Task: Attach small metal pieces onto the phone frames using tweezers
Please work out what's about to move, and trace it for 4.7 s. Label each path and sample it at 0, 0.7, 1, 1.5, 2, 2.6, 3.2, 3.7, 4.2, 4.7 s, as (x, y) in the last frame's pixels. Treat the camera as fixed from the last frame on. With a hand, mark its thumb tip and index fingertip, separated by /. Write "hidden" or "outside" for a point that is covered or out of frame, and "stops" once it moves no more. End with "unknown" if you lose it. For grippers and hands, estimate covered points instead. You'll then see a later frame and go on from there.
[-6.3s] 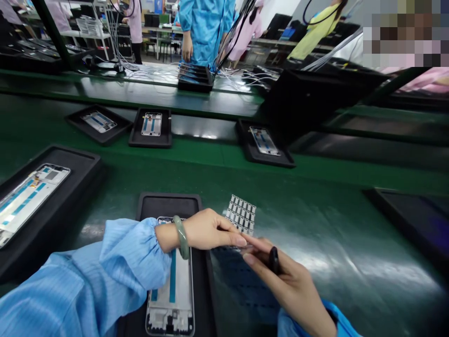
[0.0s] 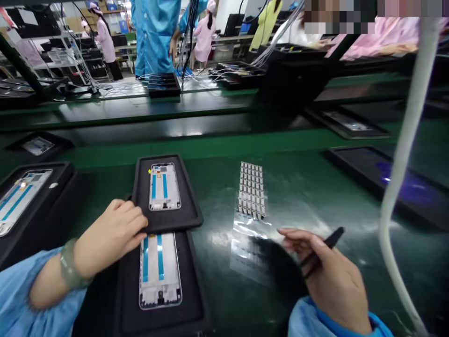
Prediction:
black tweezers: (323, 249) (310, 216) (297, 213) (303, 206) (215, 193) (170, 197) stops
clear sheet of small metal pieces: (251, 206) (251, 206) (253, 207) (248, 207) (205, 194) stops
black foam tray with phone frame: (166, 191) (160, 255) (154, 228) (154, 228) (167, 257) stops
small metal piece: hidden hidden hidden (286, 208) (188, 202) (145, 210) stops
left hand: (145, 231)/(145, 230) (177, 336)/(162, 333) (258, 290)/(254, 254) (253, 292)/(260, 258) (136, 214)/(133, 193) (142, 225)/(142, 218) (141, 224)/(142, 219) (144, 230)/(145, 221) (144, 229)/(147, 220) (142, 225)/(151, 215)
right hand: (311, 236)/(290, 236) (288, 204)/(300, 210) (275, 207)/(283, 206) (288, 192)/(296, 201) (201, 188)/(207, 189) (152, 197)/(161, 199) stops

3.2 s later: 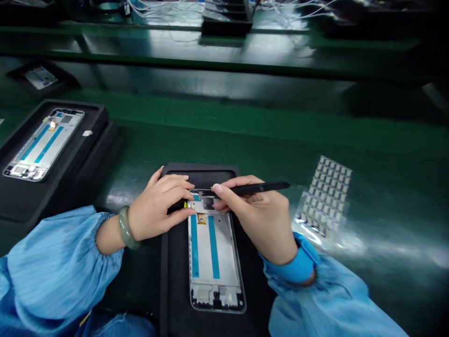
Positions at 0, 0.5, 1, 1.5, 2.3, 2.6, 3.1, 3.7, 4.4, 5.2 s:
black tweezers: (244, 189) (245, 189) (245, 190) (251, 191) (238, 182) (238, 182) (237, 183) (237, 182) (238, 181) (238, 188)
left hand: (193, 210)/(192, 202) (196, 217)/(195, 205) (196, 216)/(199, 204) (194, 210)/(203, 200) stops
right hand: (215, 183)/(220, 188) (214, 183)/(221, 189) (215, 183)/(221, 189) (219, 182)/(226, 186) (208, 182)/(214, 181) stops

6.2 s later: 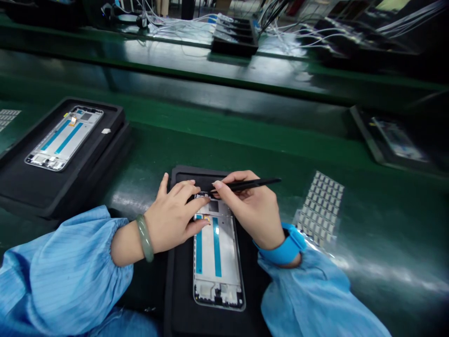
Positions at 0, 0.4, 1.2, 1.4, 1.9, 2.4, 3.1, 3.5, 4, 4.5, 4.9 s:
black tweezers: (244, 185) (243, 186) (240, 188) (284, 184) (273, 216) (335, 235) outside (421, 280) (410, 279) (405, 283) (403, 281)
clear sheet of small metal pieces: (319, 212) (319, 212) (319, 212) (319, 212) (319, 212) (319, 212) (319, 212) (328, 222) (311, 223) (308, 222) (312, 222)
black foam tray with phone frame: (215, 251) (216, 251) (218, 259) (220, 264) (232, 274) (275, 126) (303, 104) stops
left hand: (206, 218)/(209, 201) (206, 219)/(210, 200) (204, 218)/(208, 203) (207, 218)/(208, 206) (189, 192)/(188, 182) (182, 187)/(182, 176) (275, 247)/(280, 229) (324, 260)/(345, 235) (305, 264)/(322, 241) (315, 257)/(316, 245) (316, 258)/(318, 247)
right hand: (216, 183)/(221, 184) (218, 183)/(224, 184) (216, 186)/(218, 188) (263, 173)/(257, 176) (251, 221)/(268, 231) (284, 122)/(278, 124) (402, 246)/(396, 243) (375, 250)/(385, 258) (371, 251)/(373, 257) (372, 256)/(369, 259) (365, 255)/(364, 253)

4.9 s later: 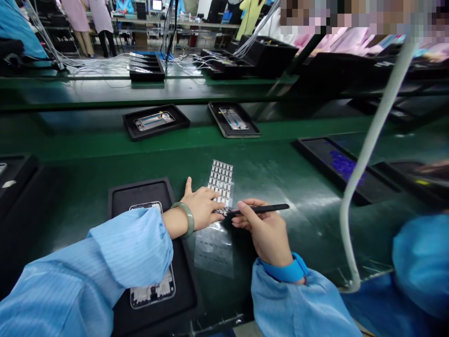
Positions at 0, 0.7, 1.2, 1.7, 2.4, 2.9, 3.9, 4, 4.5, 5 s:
black tweezers: (257, 210) (220, 199) (171, 185) (163, 190) (163, 192) (162, 193) (161, 197) (162, 195) (162, 199) (166, 186)
clear sheet of small metal pieces: (220, 193) (212, 184) stops
small metal piece: (224, 213) (183, 204) (144, 199) (140, 205) (140, 205) (140, 206) (139, 206) (137, 206) (137, 207) hidden
left hand: (224, 218)/(226, 209) (185, 211)/(182, 218) (138, 227)/(138, 206) (140, 229)/(140, 215) (139, 229)/(141, 214) (139, 226)/(140, 212) (140, 224)/(146, 211) (140, 224)/(145, 211) stops
right hand: (237, 203)/(244, 201) (200, 195)/(206, 191) (151, 186)/(160, 183) (144, 194)/(152, 194) (143, 196)/(150, 195) (144, 198)/(149, 197) (143, 201)/(146, 200) (144, 197)/(149, 197) (144, 204)/(147, 203) (145, 190)/(152, 188)

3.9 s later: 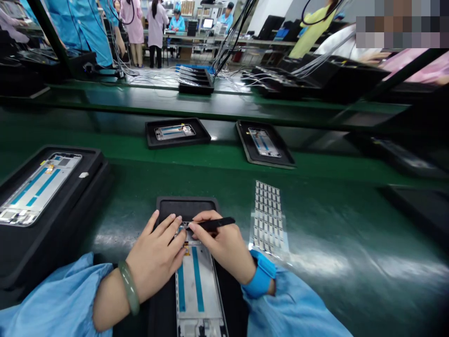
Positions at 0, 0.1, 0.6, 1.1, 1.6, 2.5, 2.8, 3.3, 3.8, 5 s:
black tweezers: (212, 224) (214, 222) (213, 225) (221, 213) (212, 214) (215, 218) (213, 217) (218, 218) (215, 217) (211, 225)
right hand: (192, 222)/(193, 222) (195, 219)/(197, 218) (192, 225)/(194, 225) (197, 212)/(202, 210) (190, 215)/(194, 214) (192, 219)/(197, 218) (192, 217)/(195, 216) (193, 218)/(198, 217) (191, 218)/(195, 218) (189, 223)/(190, 222)

